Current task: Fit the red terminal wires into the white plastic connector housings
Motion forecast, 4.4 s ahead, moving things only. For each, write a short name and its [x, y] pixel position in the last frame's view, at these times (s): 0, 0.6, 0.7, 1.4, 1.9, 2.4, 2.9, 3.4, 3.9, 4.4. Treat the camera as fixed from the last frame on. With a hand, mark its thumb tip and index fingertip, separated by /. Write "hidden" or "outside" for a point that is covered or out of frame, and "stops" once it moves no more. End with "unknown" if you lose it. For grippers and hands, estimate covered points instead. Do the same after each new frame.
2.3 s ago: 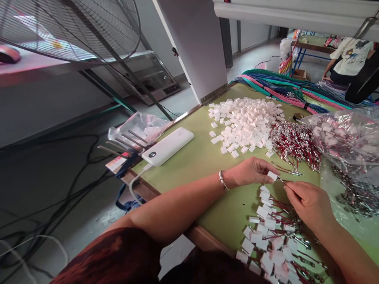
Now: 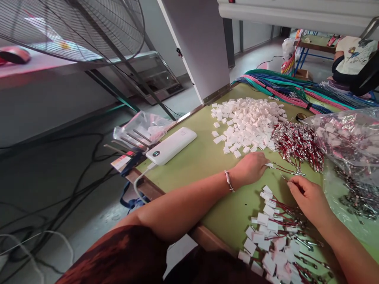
white connector housing: [269, 165] [278, 178] [273, 170] [271, 175] [276, 182] [267, 186] [267, 186] [267, 186] [267, 186] hidden
red terminal wire: [287, 181] [283, 181] [285, 178] [277, 184] [282, 185] hidden hidden hidden hidden hidden
white connector housing: hidden hidden hidden hidden hidden hidden hidden [273, 164] [277, 175] [271, 186]
red terminal wire: hidden hidden hidden hidden hidden [277, 167] [276, 175] [284, 173] [287, 178] [277, 188]
left hand: [197, 166]/[200, 168] [210, 185]/[218, 178] [209, 178]/[215, 173] [208, 172]/[205, 174] [210, 182]/[208, 182] [188, 145]/[186, 154] [189, 155]/[186, 158] [203, 168]/[207, 168] [209, 178]/[204, 176] [211, 193]/[208, 191]
right hand: [219, 184]/[218, 189] [215, 186]/[212, 191] [219, 184]/[217, 190] [214, 190]/[213, 197] [215, 189]/[215, 195] [209, 196]/[209, 204] [217, 180]/[217, 183] [222, 181]/[219, 181] [220, 184]/[221, 192] [214, 194]/[214, 202]

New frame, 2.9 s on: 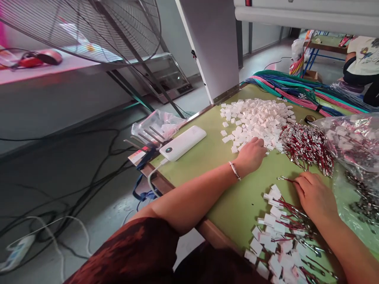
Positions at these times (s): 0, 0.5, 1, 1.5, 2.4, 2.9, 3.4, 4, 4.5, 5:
white connector housing: hidden [285, 169] [290, 180] [284, 191] [290, 183] [280, 188] [280, 188] hidden hidden hidden
red terminal wire: [289, 180] [298, 179] [301, 184] [290, 194] [298, 182] hidden hidden hidden hidden hidden
white connector housing: hidden hidden hidden hidden hidden [264, 152] [286, 174] [288, 183] [297, 192] hidden
red terminal wire: hidden hidden hidden [298, 180] [297, 180] [296, 180] [299, 183] [297, 189] [305, 194] [343, 224]
left hand: [196, 155]/[193, 158] [210, 169]/[215, 169] [217, 179]/[212, 177] [219, 194]/[216, 192] [219, 182]/[220, 182] [191, 157]/[189, 154] [215, 181]/[213, 176] [216, 189]/[215, 182] [220, 196]/[220, 190] [227, 210]/[225, 217]
right hand: [224, 182]/[224, 185] [231, 184]/[227, 183] [228, 186]/[229, 194] [221, 196]/[222, 204] [225, 188]/[224, 192] [226, 182]/[226, 184] [228, 187]/[225, 192] [225, 190]/[224, 197] [226, 191]/[228, 200] [235, 202]/[240, 217]

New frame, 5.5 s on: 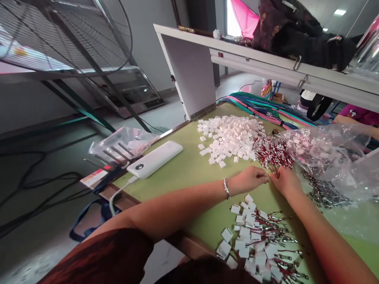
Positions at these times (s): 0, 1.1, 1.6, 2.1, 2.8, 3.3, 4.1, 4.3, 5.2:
clear plastic bag of metal parts: [332, 188] [352, 204] [345, 205] [365, 215] [349, 212] [335, 208] [289, 181] stops
red terminal wire: [268, 175] [260, 177] [262, 184] hidden hidden hidden [261, 173] [259, 172] [257, 180]
left hand: [198, 181]/[198, 186] [201, 181]/[201, 185] [200, 182]/[199, 187] [223, 202]/[224, 207] [215, 202]/[210, 204] [217, 193]/[218, 194] [207, 177]/[204, 185] [207, 178]/[204, 186] [207, 188]/[206, 192]
right hand: [202, 175]/[207, 177] [250, 187]/[254, 188] [247, 191]/[247, 193] [276, 181]/[277, 174] [303, 169]/[298, 166] [236, 217]/[232, 211] [226, 181]/[222, 183] [214, 180]/[211, 182] [210, 187]/[211, 199]

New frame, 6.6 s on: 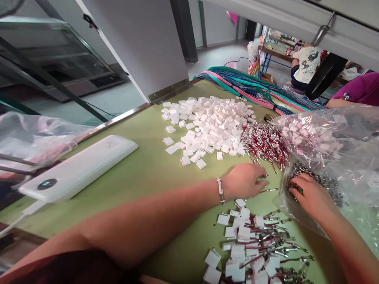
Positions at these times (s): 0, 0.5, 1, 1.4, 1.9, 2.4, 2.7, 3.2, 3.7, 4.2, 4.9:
red terminal wire: [264, 177] [262, 174] [263, 172] [261, 185] [263, 185] [264, 186] [264, 186] [264, 186] hidden hidden hidden
red terminal wire: hidden hidden hidden hidden hidden [264, 168] [264, 171] [265, 172] [265, 189] [261, 186] [256, 182]
left hand: [196, 183]/[191, 182] [195, 177]/[193, 180] [195, 176]/[193, 185] [189, 191]/[187, 193] [194, 171]/[193, 174] [190, 171]/[193, 172] [192, 171]/[193, 174] [194, 176]/[198, 181] [193, 188]/[194, 193] [201, 192]/[190, 192] [189, 164]/[194, 168]
right hand: [222, 186]/[219, 187] [222, 175]/[219, 176] [206, 178]/[202, 180] [204, 192]/[202, 201] [195, 170]/[194, 172] [224, 188]/[223, 189] [223, 184]/[220, 185] [208, 181]/[201, 179] [200, 194]/[204, 206] [189, 166]/[188, 169] [211, 172]/[210, 178]

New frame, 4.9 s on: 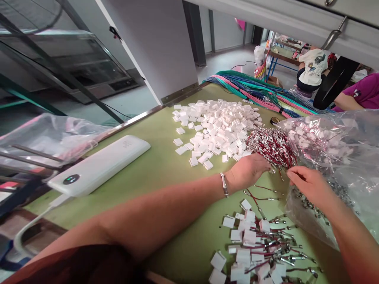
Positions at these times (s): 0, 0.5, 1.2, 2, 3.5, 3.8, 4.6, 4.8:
red terminal wire: hidden [256, 153] [274, 166] [273, 185] hidden hidden hidden hidden
red terminal wire: hidden hidden hidden hidden hidden [288, 162] [266, 160] [269, 166]
left hand: [196, 168]/[200, 171] [192, 153]/[195, 158] [199, 169]/[203, 167] [200, 185]/[193, 186] [202, 174]/[200, 177] [200, 171]/[216, 162] [195, 158]/[194, 166] [200, 167]/[197, 177]
right hand: [218, 176]/[217, 183] [229, 188]/[228, 189] [218, 176]/[212, 176] [209, 180]/[206, 185] [219, 158]/[217, 162] [209, 167]/[207, 172] [230, 189]/[229, 194] [232, 184]/[230, 186]

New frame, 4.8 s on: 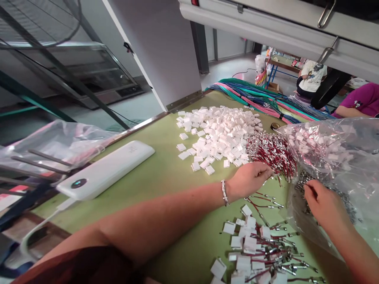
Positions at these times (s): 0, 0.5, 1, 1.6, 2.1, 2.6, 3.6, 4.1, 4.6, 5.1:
red terminal wire: [267, 171] [275, 181] [272, 196] hidden hidden hidden hidden hidden hidden hidden
red terminal wire: hidden hidden hidden [273, 186] [270, 177] [268, 172] [272, 183] [268, 194] hidden hidden
left hand: [199, 173]/[196, 182] [200, 182]/[200, 190] [202, 197]/[195, 198] [209, 178]/[207, 190] [204, 178]/[202, 186] [202, 174]/[195, 184] [204, 186]/[196, 196] [203, 196]/[195, 197] [199, 182]/[211, 173] [198, 170]/[195, 178]
right hand: [232, 189]/[230, 192] [212, 185]/[208, 189] [211, 181]/[210, 189] [199, 202]/[193, 197] [234, 187]/[232, 186] [236, 187]/[236, 190] [209, 184]/[209, 193] [211, 181]/[210, 186] [211, 181]/[208, 185] [233, 190]/[231, 187]

